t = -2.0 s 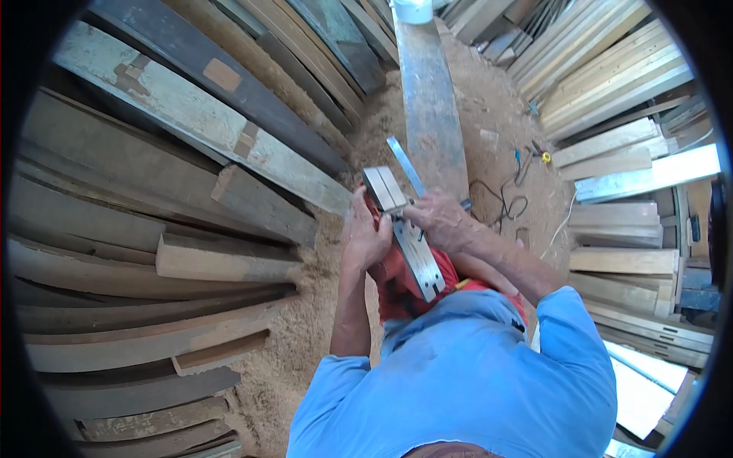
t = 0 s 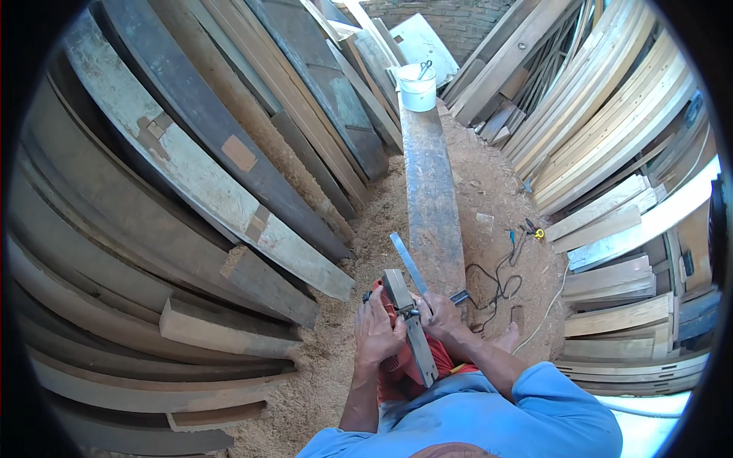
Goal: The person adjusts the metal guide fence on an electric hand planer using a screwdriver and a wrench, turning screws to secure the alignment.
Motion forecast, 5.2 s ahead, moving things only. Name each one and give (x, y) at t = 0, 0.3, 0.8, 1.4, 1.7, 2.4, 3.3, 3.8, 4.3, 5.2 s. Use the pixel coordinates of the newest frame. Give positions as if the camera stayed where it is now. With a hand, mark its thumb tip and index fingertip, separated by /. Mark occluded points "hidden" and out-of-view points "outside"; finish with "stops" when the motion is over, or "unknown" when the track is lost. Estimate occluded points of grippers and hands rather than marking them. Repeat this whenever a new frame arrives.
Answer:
right hand: (418, 301)/(423, 304) (421, 318)/(416, 308) (412, 309)/(412, 304) (420, 301)/(425, 309) (422, 316)/(422, 308) (410, 309)/(416, 309) (419, 318)/(417, 309) (420, 316)/(415, 308) (417, 307)/(423, 311) (414, 315)/(410, 303)

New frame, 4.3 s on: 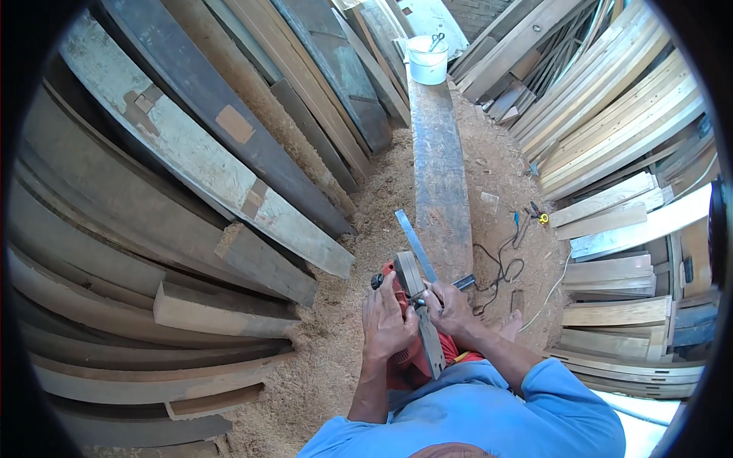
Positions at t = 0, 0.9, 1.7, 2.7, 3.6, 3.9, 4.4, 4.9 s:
small metal T-handle wrench: (429, 298) (418, 298) (424, 287) (420, 289) (420, 291) (421, 301) (425, 304) (415, 296)
left hand: (409, 311)/(389, 272) (398, 297)/(373, 266) (395, 293)/(371, 262) (397, 300)/(374, 267) (399, 302)/(374, 269) (394, 297)/(372, 269) stops
right hand: (424, 295)/(429, 299) (421, 304)/(417, 290) (430, 294)/(428, 282) (418, 289)/(425, 289) (419, 293)/(422, 286) (427, 305)/(420, 289) (435, 309)/(430, 299) (427, 304)/(420, 298)

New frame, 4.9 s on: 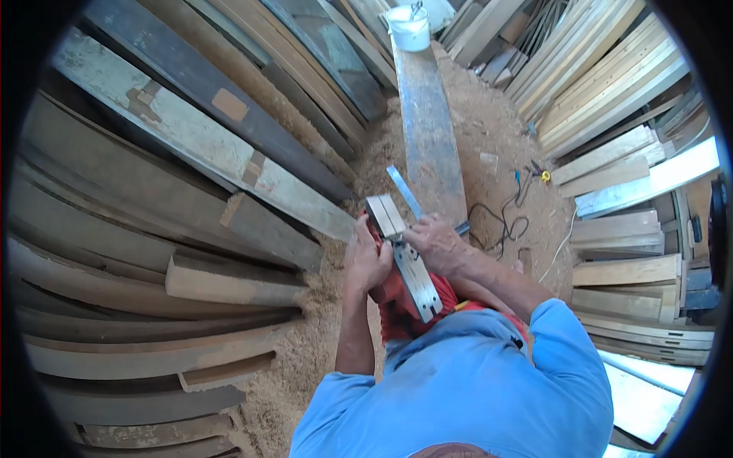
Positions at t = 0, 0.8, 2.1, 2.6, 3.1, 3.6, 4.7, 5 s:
right hand: (420, 248)/(411, 241) (414, 231)/(420, 238) (408, 251)/(409, 245) (408, 245)/(413, 242) (416, 249)/(414, 242) (418, 247)/(414, 242) (423, 247)/(417, 234) (413, 239)/(418, 236)

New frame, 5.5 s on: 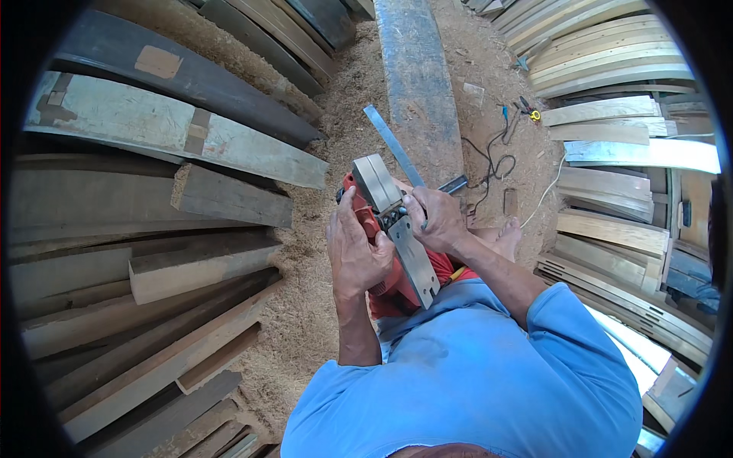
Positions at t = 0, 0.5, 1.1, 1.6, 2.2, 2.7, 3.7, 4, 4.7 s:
small metal T-handle wrench: (413, 207) (407, 217) (401, 214) (412, 206) (399, 203) (409, 215) (403, 210) stops
left hand: (376, 234)/(348, 186) (370, 221)/(339, 185) (376, 221)/(346, 183) (388, 230)/(360, 187) (375, 222)/(346, 186) (369, 209)/(344, 178) (384, 221)/(356, 186) (384, 217)/(358, 184) (367, 205)/(343, 178)
right hand: (404, 198)/(413, 206) (418, 219)/(409, 198) (407, 216)/(404, 208) (404, 205)/(414, 213) (394, 205)/(398, 199) (413, 220)/(405, 205) (396, 210)/(394, 203) (397, 202)/(400, 205) (412, 214)/(410, 206)

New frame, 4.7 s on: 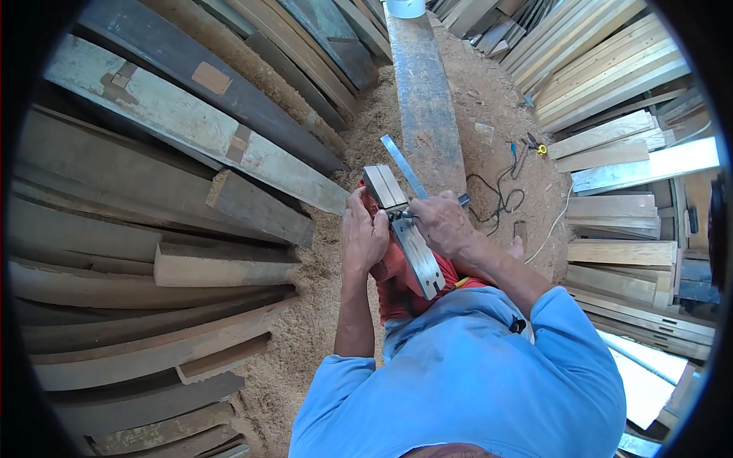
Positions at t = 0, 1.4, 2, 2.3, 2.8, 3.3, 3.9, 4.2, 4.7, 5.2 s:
left hand: (379, 211)/(361, 188) (385, 220)/(361, 191) (390, 234)/(369, 195) (390, 230)/(369, 192) (388, 220)/(363, 189) (383, 216)/(360, 187) (382, 220)/(360, 189) (386, 224)/(364, 192) (378, 216)/(359, 189) (372, 216)/(356, 189)
right hand: (417, 221)/(415, 213) (418, 219)/(415, 212) (413, 210)/(419, 215) (414, 206)/(422, 214) (417, 214)/(418, 204) (424, 220)/(421, 209) (411, 216)/(409, 212) (405, 210)/(413, 212) (417, 222)/(413, 209) (414, 226)/(406, 218)

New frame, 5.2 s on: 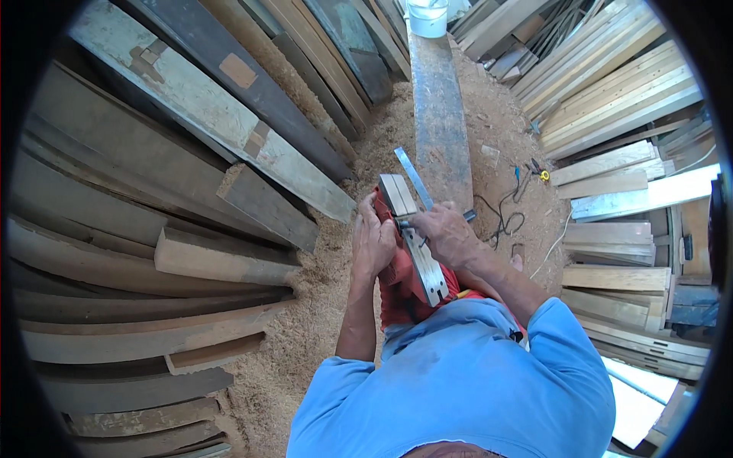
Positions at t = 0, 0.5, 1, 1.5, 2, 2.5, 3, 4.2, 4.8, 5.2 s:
small metal T-handle wrench: (413, 228) (419, 223) (422, 226) (414, 221) (415, 221) (422, 222) (417, 225) (417, 223) (423, 216) (424, 221)
left hand: (383, 222)/(369, 194) (400, 227)/(379, 197) (406, 227)/(385, 198) (398, 221)/(374, 194) (399, 221)/(375, 192) (399, 219)/(376, 190) (394, 219)/(373, 191) (396, 224)/(373, 195) (392, 222)/(371, 194) (388, 223)/(371, 196)
right hand: (423, 234)/(417, 226) (410, 222)/(416, 226) (419, 214)/(425, 225) (405, 220)/(411, 220) (406, 220)/(411, 220) (428, 224)/(426, 215) (423, 228)/(420, 220) (424, 230)/(423, 218) (433, 221)/(431, 212) (431, 225)/(426, 215)

